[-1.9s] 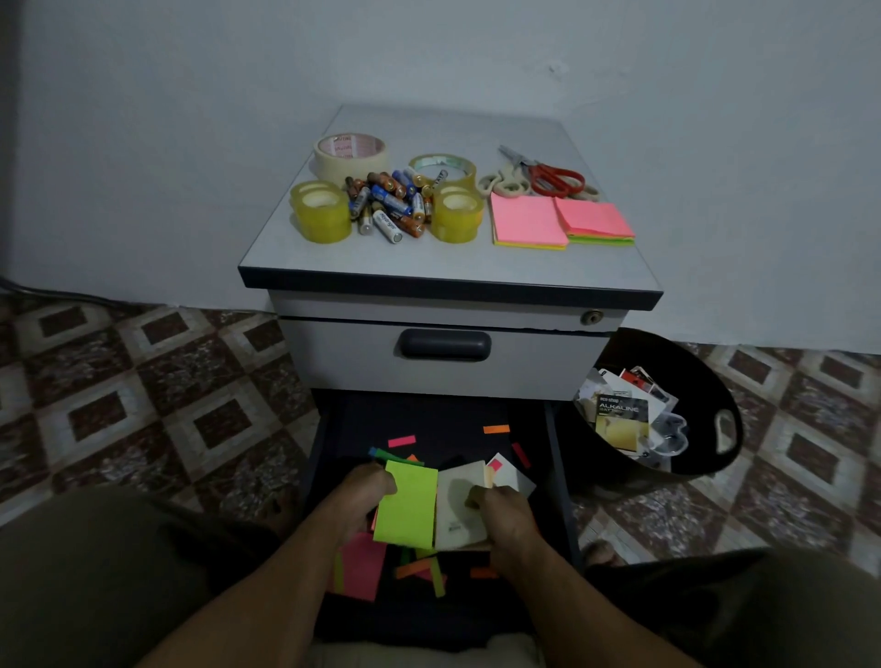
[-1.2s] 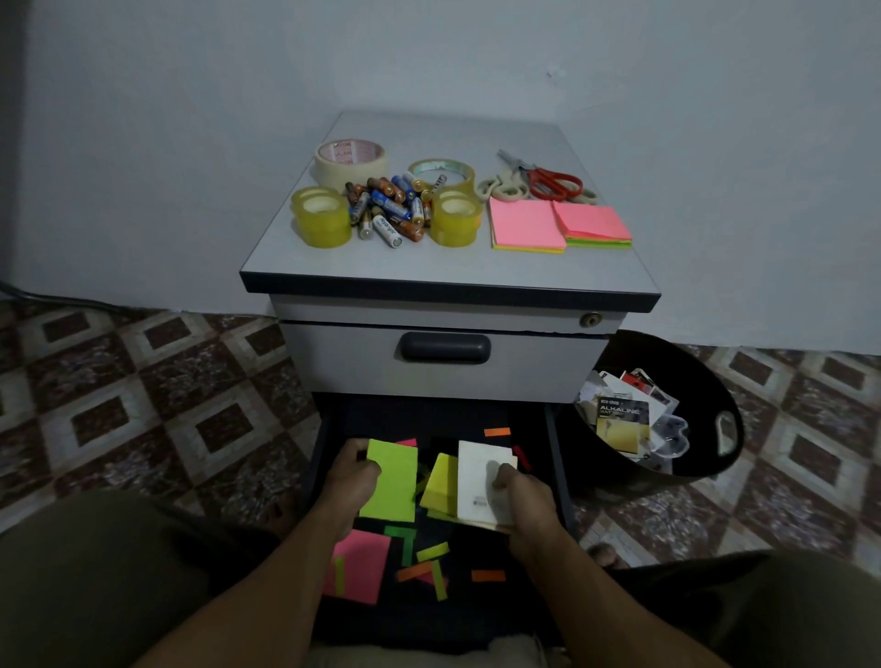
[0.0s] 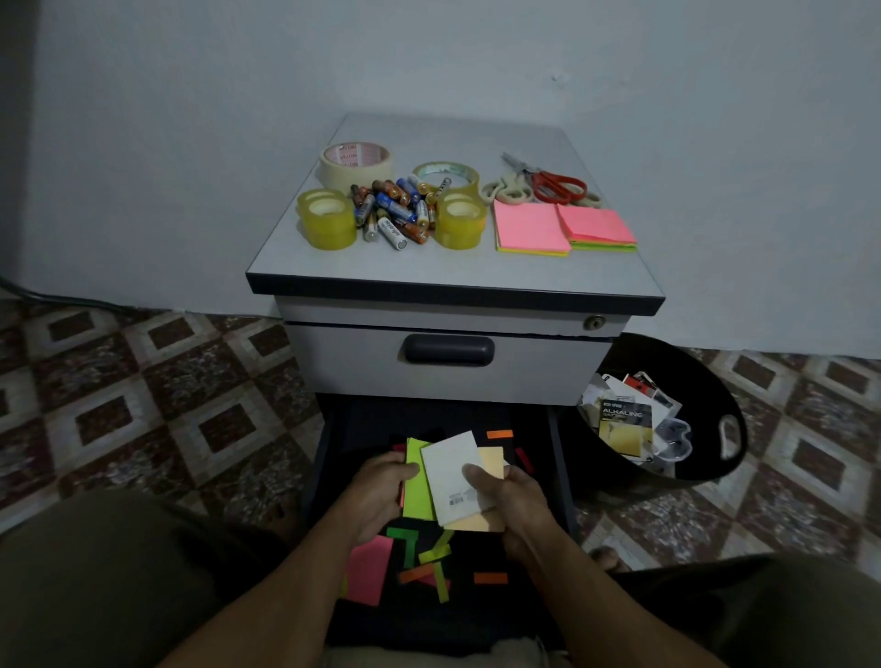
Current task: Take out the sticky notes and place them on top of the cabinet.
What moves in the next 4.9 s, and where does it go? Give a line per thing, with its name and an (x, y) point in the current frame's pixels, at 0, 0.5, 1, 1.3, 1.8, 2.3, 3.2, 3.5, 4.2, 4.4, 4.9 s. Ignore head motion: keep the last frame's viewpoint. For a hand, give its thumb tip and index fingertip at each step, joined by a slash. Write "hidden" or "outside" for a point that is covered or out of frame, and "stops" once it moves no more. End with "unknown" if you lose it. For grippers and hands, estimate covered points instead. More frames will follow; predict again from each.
white-backed sticky note pad with barcode: (457, 478) (408, 465) (416, 480) (410, 472) (409, 471) (413, 474) (396, 470) (386, 485) (407, 493) hidden hidden
peach sticky note pad: (486, 490) (491, 480) (477, 486) (484, 477) (481, 490) (485, 490) (488, 501) (494, 464) (445, 493) (424, 500) (390, 500)
yellow and green sticky note pads: hidden (462, 459) (444, 468) (454, 458) (451, 475) (459, 463) (466, 466) (469, 467) (488, 460) (488, 460) (480, 473)
pink sticky note pad: hidden hidden hidden hidden hidden (447, 459) (449, 506) stops
left hand: (421, 471)/(427, 467) (398, 467)/(404, 450) (411, 473)/(420, 447) (398, 465)/(399, 442) (394, 464)/(399, 445) (390, 469)/(408, 459) (379, 454)/(386, 451) (373, 466)/(382, 466) (412, 465)/(420, 451) (417, 489)/(423, 457) (380, 486)/(387, 458)
right hand: (462, 478)/(471, 476) (505, 465)/(508, 464) (487, 478)/(481, 465) (495, 468)/(495, 455) (491, 470)/(494, 467) (498, 479)/(497, 472) (492, 487)/(483, 479) (504, 472)/(502, 470) (472, 485)/(468, 478) (465, 486)/(461, 488) (486, 497)/(507, 466)

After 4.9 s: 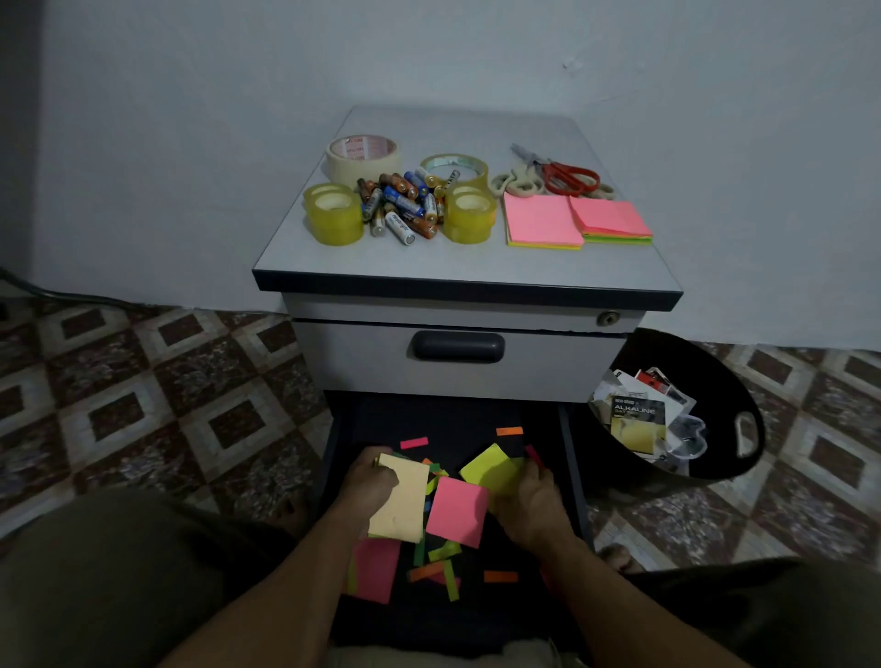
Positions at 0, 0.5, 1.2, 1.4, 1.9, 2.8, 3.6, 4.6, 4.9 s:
peach sticky note pad: (399, 497) (391, 496) (390, 490) (390, 492) (390, 500) (391, 491) (400, 479) (547, 188) (542, 194)
yellow and green sticky note pads: (490, 471) (483, 474) (491, 455) (469, 484) (457, 503) (481, 496) (486, 489) (705, 222) (661, 205)
white-backed square sticky note pad: hidden (497, 528) (469, 504) (446, 532) (445, 521) (445, 501) stops
left hand: (389, 483)/(396, 455) (381, 482)/(377, 448) (375, 475)/(373, 442) (376, 477)/(375, 446) (376, 485)/(376, 457) (373, 479)/(378, 448) (385, 471)/(396, 463) (527, 164)/(525, 161) (521, 171)/(529, 168)
right hand: (496, 495)/(517, 463) (491, 497)/(503, 473) (506, 478)/(506, 465) (479, 502)/(484, 492) (462, 503)/(478, 521) (513, 492)/(500, 473) (501, 481)/(495, 470) (730, 205)/(736, 205) (693, 187)/(692, 200)

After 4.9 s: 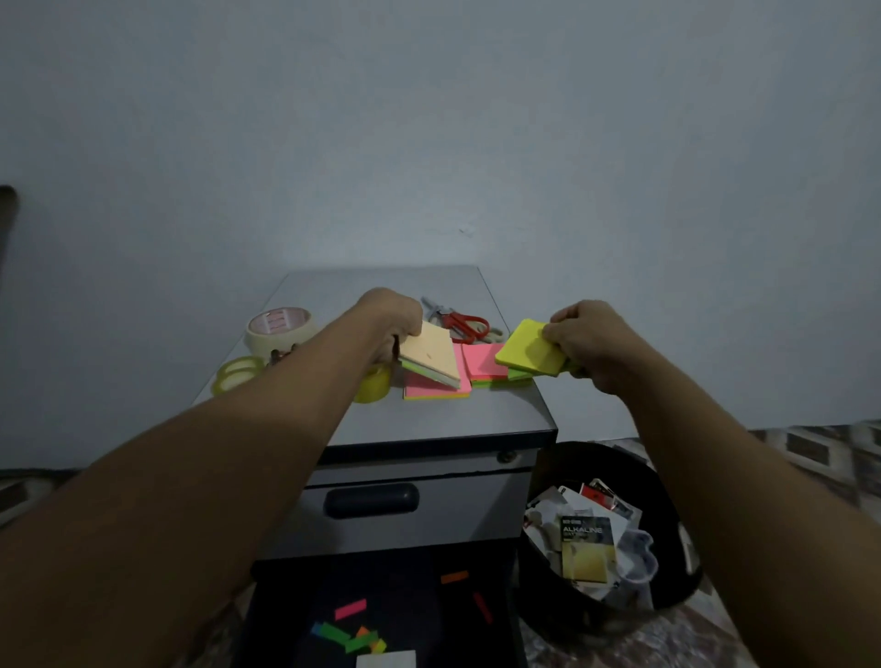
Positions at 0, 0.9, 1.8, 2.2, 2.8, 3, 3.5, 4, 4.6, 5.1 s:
yellow and green sticky note pads: (533, 348) (498, 351) (501, 351) (494, 354) (490, 365) stops
white-backed square sticky note pad: (387, 660) (387, 660) (387, 660) (387, 660) (387, 660) (387, 660) outside outside (429, 650) (419, 658)
left hand: (408, 335)/(412, 333) (426, 343)/(413, 329) (360, 314)/(355, 320) (321, 353)/(327, 376) (323, 554)/(314, 574) outside outside outside outside outside/(313, 663)
right hand: (552, 335)/(558, 343) (499, 331)/(521, 323) (534, 343)/(543, 351) (528, 332)/(535, 341) (417, 551)/(417, 553) (401, 636)/(401, 623) outside/(407, 639) outside/(401, 651) outside/(436, 640) outside/(421, 646)

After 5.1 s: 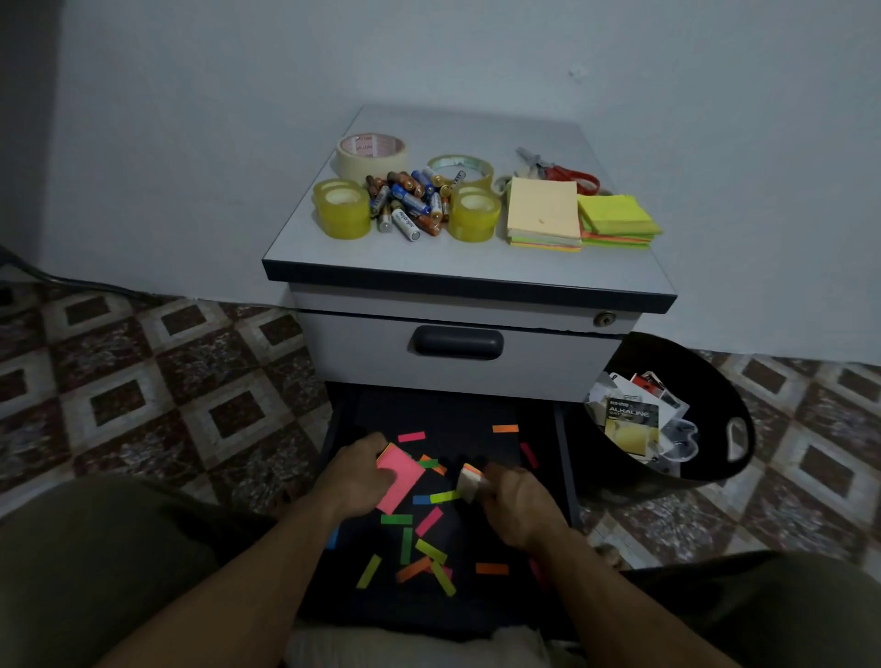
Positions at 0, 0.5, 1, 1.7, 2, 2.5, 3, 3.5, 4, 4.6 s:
white-backed square sticky note pad: (471, 482) (477, 481) (528, 446) (684, 184) (651, 185) (622, 203) (613, 210) (619, 213) (618, 226) hidden
pink sticky note pad: (396, 477) (404, 461) (443, 440) (554, 169) (552, 179) (547, 190) (549, 189) (603, 170) (623, 198) (622, 199)
left hand: (391, 470)/(389, 466) (392, 447)/(398, 449) (433, 411)/(420, 422) (534, 168)/(535, 155) (535, 172)/(536, 165) (527, 185)/(527, 178) (529, 183)/(531, 176) (571, 163)/(579, 159) (593, 189)/(595, 168) (553, 147)/(546, 169)
right hand: (477, 488)/(480, 471) (482, 476)/(489, 464) (535, 414)/(548, 429) (713, 182)/(699, 186) (677, 185)/(673, 186) (647, 196)/(664, 202) (635, 205)/(639, 217) (659, 218)/(653, 214) (651, 208)/(649, 211) (697, 178)/(678, 185)

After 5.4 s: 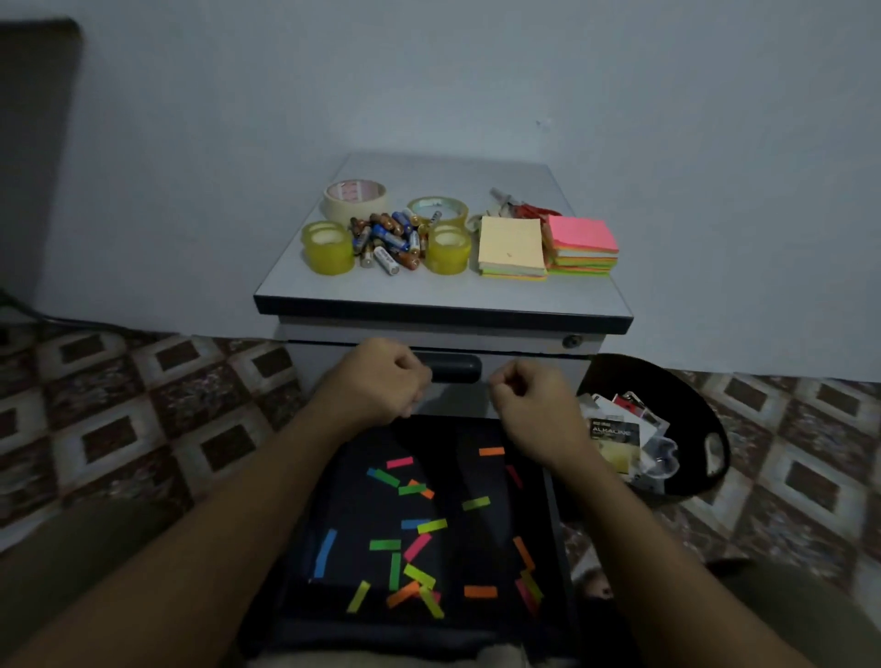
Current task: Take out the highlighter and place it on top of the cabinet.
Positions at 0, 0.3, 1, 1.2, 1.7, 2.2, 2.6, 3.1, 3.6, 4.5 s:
bunch of blue, green and yellow paper strips: hidden hidden hidden hidden (367, 563) (371, 550) (375, 551) (386, 550) (395, 557) (401, 557)
left hand: (422, 368)/(422, 387) (392, 482)/(375, 496) (364, 583)/(354, 513) (354, 564)/(355, 505) (362, 555)/(357, 523) (362, 554)/(354, 531) (363, 557)/(357, 538) (369, 566)/(376, 553) (384, 557)/(380, 547) (387, 558)/(394, 553)
right hand: (497, 381)/(490, 388) (455, 498)/(447, 494) (420, 574)/(407, 513) (422, 558)/(411, 514) (424, 554)/(425, 511) (416, 566)/(423, 519) (430, 554)/(434, 534) (425, 561)/(427, 529) (418, 559)/(420, 548) (446, 576)/(448, 561)

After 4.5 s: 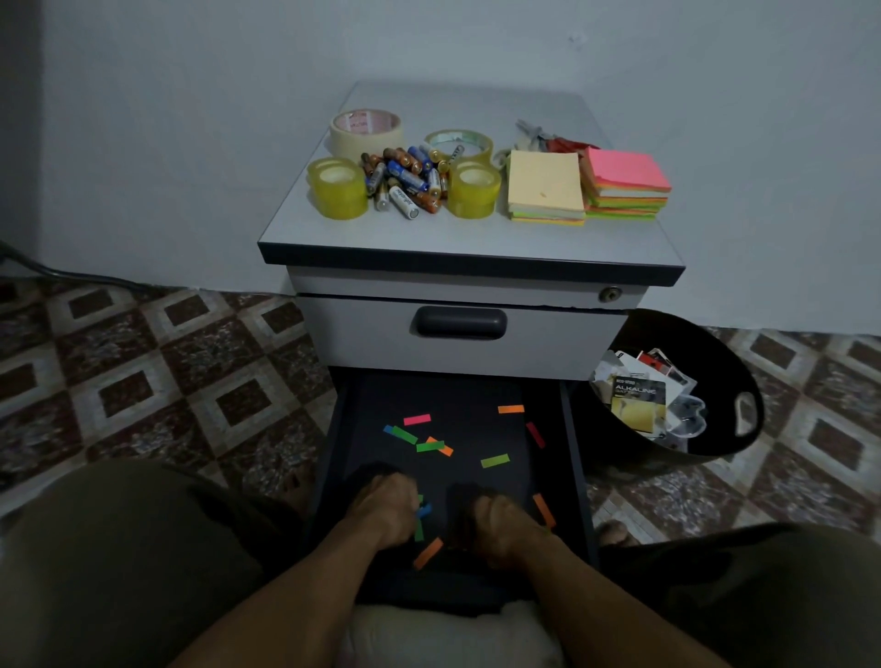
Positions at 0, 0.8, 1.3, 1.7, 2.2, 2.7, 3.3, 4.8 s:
bunch of blue, green and yellow paper strips: (421, 511) (430, 519) (422, 490) (420, 502) (418, 502) (420, 504) (425, 492) (425, 485)
bunch of pink, yellow and orange paper strips: hidden (452, 534) hidden hidden hidden (465, 505) hidden hidden
left hand: (407, 512)/(414, 507) (417, 517)/(423, 512) (414, 489)/(416, 485) (409, 505)/(418, 500) (410, 502)/(413, 473) (400, 504)/(408, 493) (414, 494)/(421, 475) (422, 483)/(423, 473)
right hand: (466, 530)/(468, 515) (453, 533)/(459, 510) (469, 503)/(468, 485) (473, 508)/(470, 497) (477, 512)/(474, 489) (477, 517)/(477, 494) (482, 512)/(487, 488) (469, 509)/(470, 492)

